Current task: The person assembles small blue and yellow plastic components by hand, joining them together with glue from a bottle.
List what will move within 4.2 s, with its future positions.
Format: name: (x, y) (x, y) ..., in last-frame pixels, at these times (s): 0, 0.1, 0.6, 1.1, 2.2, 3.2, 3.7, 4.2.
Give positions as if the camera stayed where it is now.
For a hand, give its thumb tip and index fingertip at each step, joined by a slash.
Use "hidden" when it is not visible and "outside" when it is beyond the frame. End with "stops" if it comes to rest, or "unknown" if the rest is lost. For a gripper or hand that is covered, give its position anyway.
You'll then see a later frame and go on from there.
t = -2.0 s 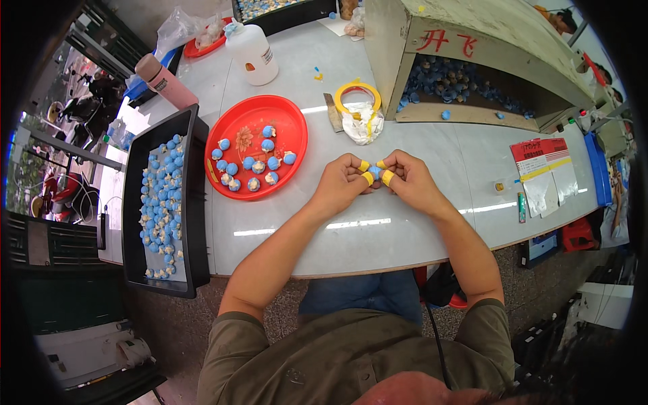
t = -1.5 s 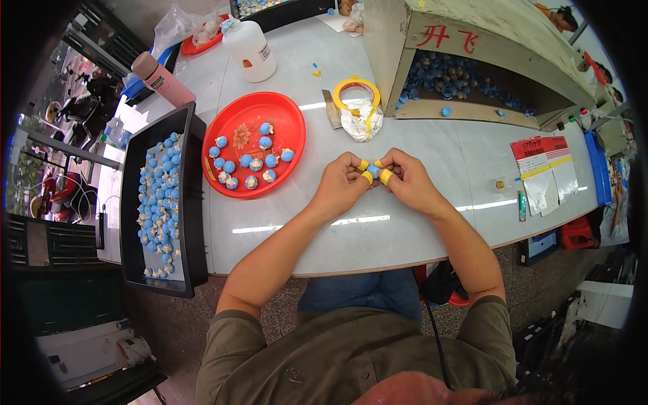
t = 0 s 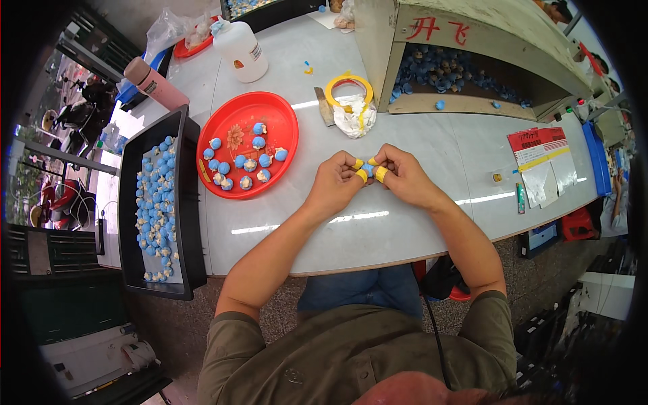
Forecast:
blue and cream toy head: (368, 170) (367, 170) (366, 166) (366, 164) (366, 164) (353, 162) (290, 146) (233, 134)
left hand: (365, 172)/(363, 167) (365, 171)/(363, 167) (362, 167)/(361, 160) (359, 167)/(361, 160) (360, 165)/(360, 159) (355, 155)/(354, 148) (279, 140)/(269, 126) (311, 147)/(300, 127)
right hand: (378, 171)/(376, 168) (379, 171)/(376, 168) (376, 165)/(373, 161) (376, 165)/(372, 159) (376, 167)/(372, 159) (371, 166)/(365, 151) (405, 114)/(408, 105) (437, 95)/(439, 89)

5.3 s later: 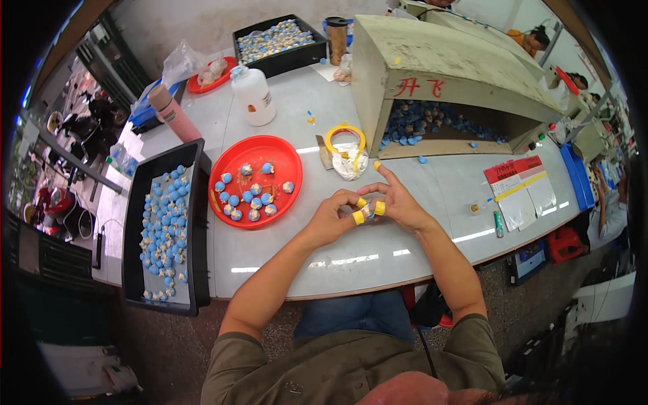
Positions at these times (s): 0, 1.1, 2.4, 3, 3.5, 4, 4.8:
blue and cream toy head: (368, 211) (363, 221) (367, 238) (364, 231) stops
small glue bottle with blue tip: (476, 208) (466, 205) (396, 244) (392, 250) stops
left hand: (364, 215)/(365, 202) (364, 222)/(364, 214) (368, 241)/(372, 231) (366, 232)/(368, 227) stops
right hand: (372, 204)/(377, 165) (457, 201)/(470, 197) (389, 242)/(397, 234) (385, 248)/(393, 241) stops

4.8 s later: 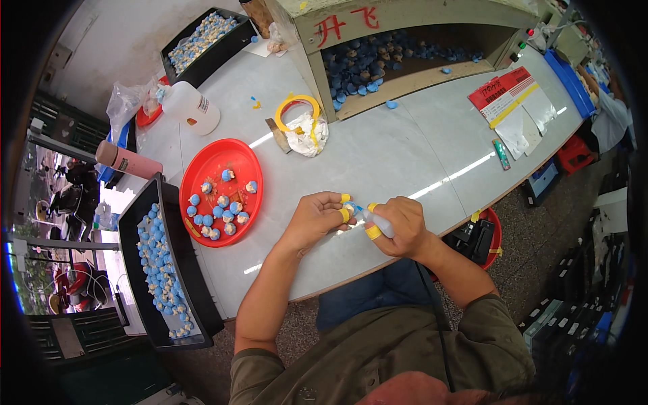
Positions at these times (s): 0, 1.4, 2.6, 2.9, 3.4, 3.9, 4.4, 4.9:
blue and cream toy head: (348, 209) (348, 200) (343, 193) (333, 186) (324, 179) (326, 176) (323, 176) (328, 173)
small glue bottle with blue tip: (380, 223) (387, 216) (475, 141) (472, 143) (464, 147) stops
blue plastic cap piece: (391, 104) (391, 104) (391, 104) (391, 104) (366, 121) (334, 176) (331, 176) (333, 170)
left hand: (351, 210)/(351, 200) (350, 211)/(346, 189) (341, 196)/(344, 184) (336, 189)/(332, 179) (328, 180)/(322, 172) (328, 180)/(323, 171) (325, 176)/(320, 170) (319, 174)/(323, 170)
right hand: (370, 221)/(376, 211) (376, 215)/(384, 203) (467, 143)/(478, 136) (451, 147)/(456, 138) (373, 124)/(372, 109) (339, 174)/(333, 164) (343, 178)/(335, 165) (342, 171)/(337, 159)

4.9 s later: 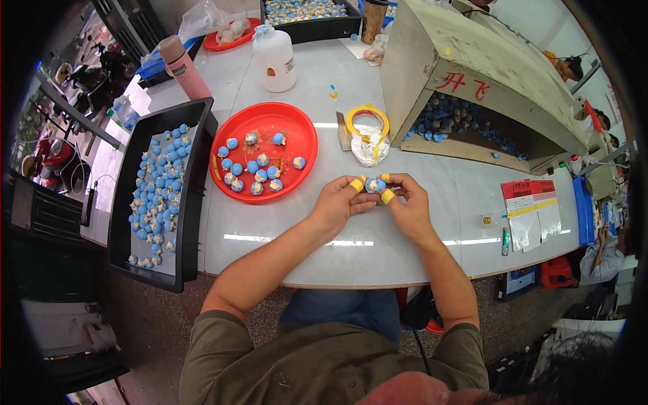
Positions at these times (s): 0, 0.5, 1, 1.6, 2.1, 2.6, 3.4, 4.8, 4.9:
blue and cream toy head: (371, 185) (373, 188) (374, 190) (375, 193) (373, 201) (374, 206) (375, 205) (370, 183) (369, 183)
blue plastic cap piece: (380, 185) (379, 187) (379, 190) (377, 192) (374, 199) hidden hidden (371, 182) (371, 182)
left hand: (364, 182)/(366, 181) (367, 186)/(370, 182) (369, 189)/(371, 183) (367, 184)/(371, 185) (371, 189)/(370, 198) (374, 194)/(372, 201) (375, 191)/(372, 200) (366, 178)/(365, 178) (365, 178)/(364, 179)
right hand: (384, 190)/(384, 178) (386, 193)/(385, 180) (387, 196)/(385, 182) (377, 195)/(379, 189) (378, 187)/(378, 202) (381, 190)/(380, 203) (382, 188)/(381, 203) (377, 189)/(377, 181) (378, 189)/(377, 181)

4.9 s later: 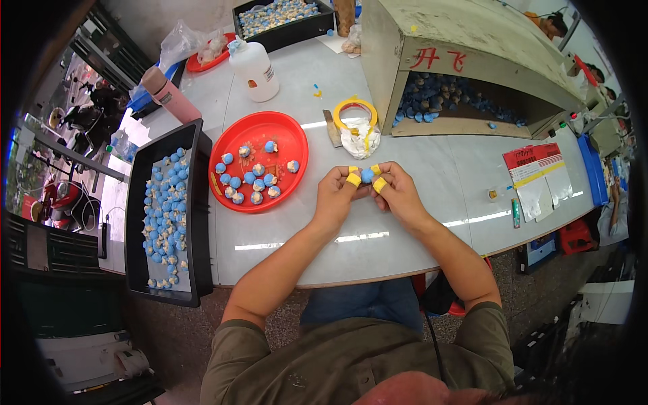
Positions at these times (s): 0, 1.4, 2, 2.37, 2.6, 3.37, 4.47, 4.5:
blue and cream toy head: (367, 175) (367, 184) (365, 187) (364, 188) (364, 185) (364, 185) hidden hidden
blue plastic cap piece: (367, 174) (368, 183) (365, 186) (364, 187) (364, 184) (364, 184) hidden hidden
left hand: (361, 171)/(361, 171) (364, 186)/(366, 179) (364, 188)/(364, 182) (363, 189)/(363, 184) (362, 185)/(363, 180) (357, 176)/(362, 171) (277, 163)/(263, 144) (277, 161)/(263, 142)
right hand: (376, 179)/(374, 171) (379, 186)/(374, 180) (377, 189)/(373, 184) (378, 189)/(375, 185) (378, 189)/(373, 183) (371, 186)/(369, 181) (404, 147)/(406, 140) (405, 146)/(407, 139)

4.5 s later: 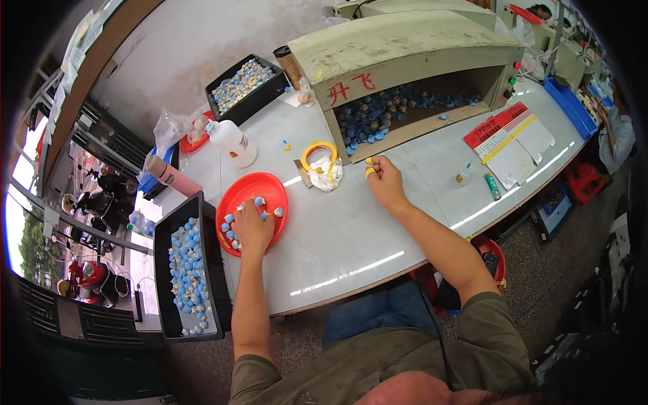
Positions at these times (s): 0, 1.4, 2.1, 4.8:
small glue bottle with blue tip: (461, 177) (461, 177) (461, 177) (394, 235)
blue and cream toy head: hidden hidden (383, 126) (365, 234)
right hand: (368, 169)/(369, 162) (397, 135)/(397, 127) (383, 130)/(384, 119) (389, 234)/(392, 223)

